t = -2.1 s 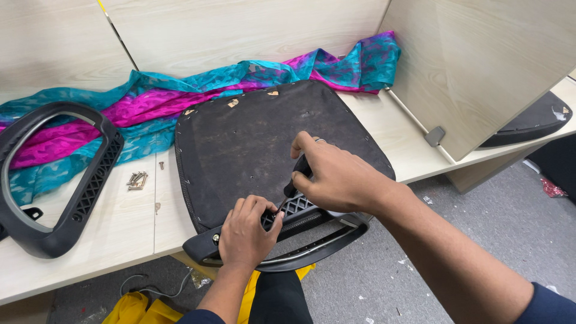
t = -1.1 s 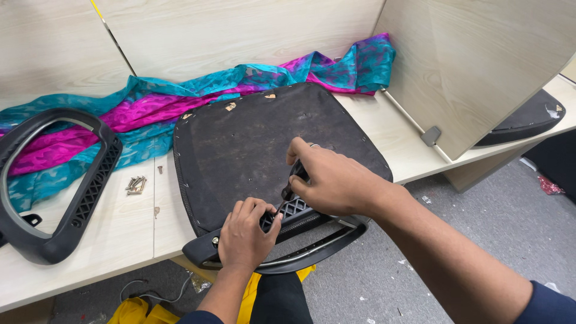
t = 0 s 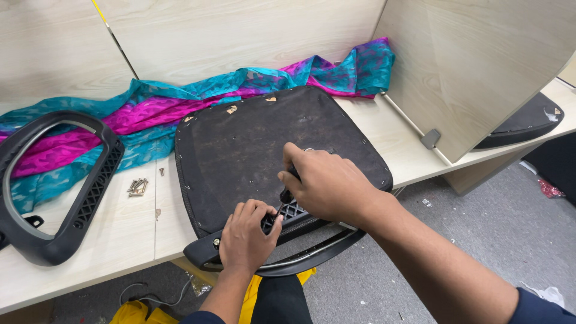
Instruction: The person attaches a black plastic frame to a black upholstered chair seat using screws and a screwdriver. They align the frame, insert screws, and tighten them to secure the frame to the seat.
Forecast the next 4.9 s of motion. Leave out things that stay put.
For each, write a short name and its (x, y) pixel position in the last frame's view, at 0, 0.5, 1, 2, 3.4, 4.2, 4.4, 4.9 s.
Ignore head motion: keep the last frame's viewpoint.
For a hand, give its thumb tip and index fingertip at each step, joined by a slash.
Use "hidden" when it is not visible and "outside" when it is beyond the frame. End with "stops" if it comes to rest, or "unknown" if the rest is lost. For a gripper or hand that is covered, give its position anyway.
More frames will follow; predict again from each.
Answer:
right hand: (287, 180)/(296, 171) (287, 188)/(295, 170) (288, 191)/(291, 173) (282, 198)/(286, 191) (282, 187)/(280, 176) (278, 174)/(284, 171) (284, 171)/(297, 172) (290, 173)/(303, 171)

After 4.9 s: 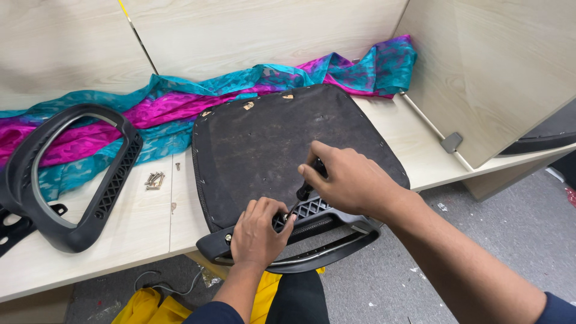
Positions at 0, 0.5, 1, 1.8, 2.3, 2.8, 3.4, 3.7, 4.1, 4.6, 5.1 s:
black-handled screwdriver: (305, 190) (301, 193) (297, 195) (303, 192) (301, 192) (294, 183) (291, 180) (292, 178) (287, 183) (288, 175) (298, 173)
small metal screw: (285, 217) hidden hidden hidden hidden (285, 217) (289, 215) (281, 209) (279, 211) (287, 206) (295, 200)
left hand: (292, 217)/(281, 213) (290, 218)/(282, 215) (289, 219)/(284, 215) (291, 219)/(282, 217) (292, 218)/(282, 218) (308, 240)/(285, 204) (296, 256)/(292, 207) (287, 252)/(287, 203) (296, 254)/(285, 204) (313, 245)/(282, 200) (314, 239)/(279, 197)
right hand: (304, 172)/(317, 170) (294, 183)/(301, 162) (291, 179)/(299, 159) (301, 174)/(309, 169) (301, 181)/(307, 173) (290, 173)/(289, 153) (278, 166)/(284, 159) (288, 165)/(292, 159) (280, 170)/(285, 165) (280, 171)/(286, 166) (296, 174)/(293, 164)

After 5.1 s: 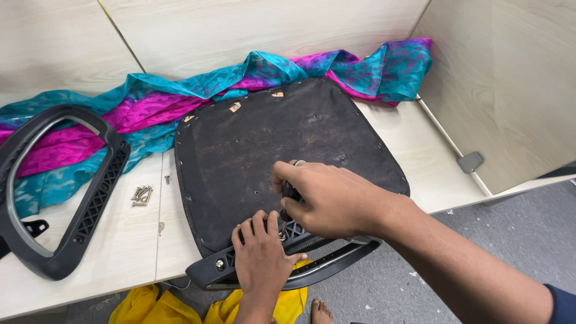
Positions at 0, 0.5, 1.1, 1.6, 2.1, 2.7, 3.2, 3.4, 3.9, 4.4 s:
black-handled screwdriver: (288, 203) (275, 197) (285, 206) (289, 207) (290, 209) (284, 212) (290, 211) (290, 211) (293, 216) (290, 217)
left hand: (307, 259)/(272, 211) (304, 256)/(272, 215) (303, 256)/(273, 210) (303, 256)/(272, 210) (305, 256)/(273, 209) (305, 254)/(273, 222) (294, 233)/(281, 226) (293, 232)/(282, 230) (290, 233)/(279, 234) (288, 233)/(276, 233)
right hand: (286, 205)/(283, 192) (272, 197)/(272, 186) (278, 196)/(286, 191) (286, 196)/(293, 191) (287, 204)/(291, 190) (278, 212)/(283, 202) (280, 206)/(293, 196) (282, 204)/(298, 197) (307, 220)/(304, 217) (299, 214)/(308, 216)

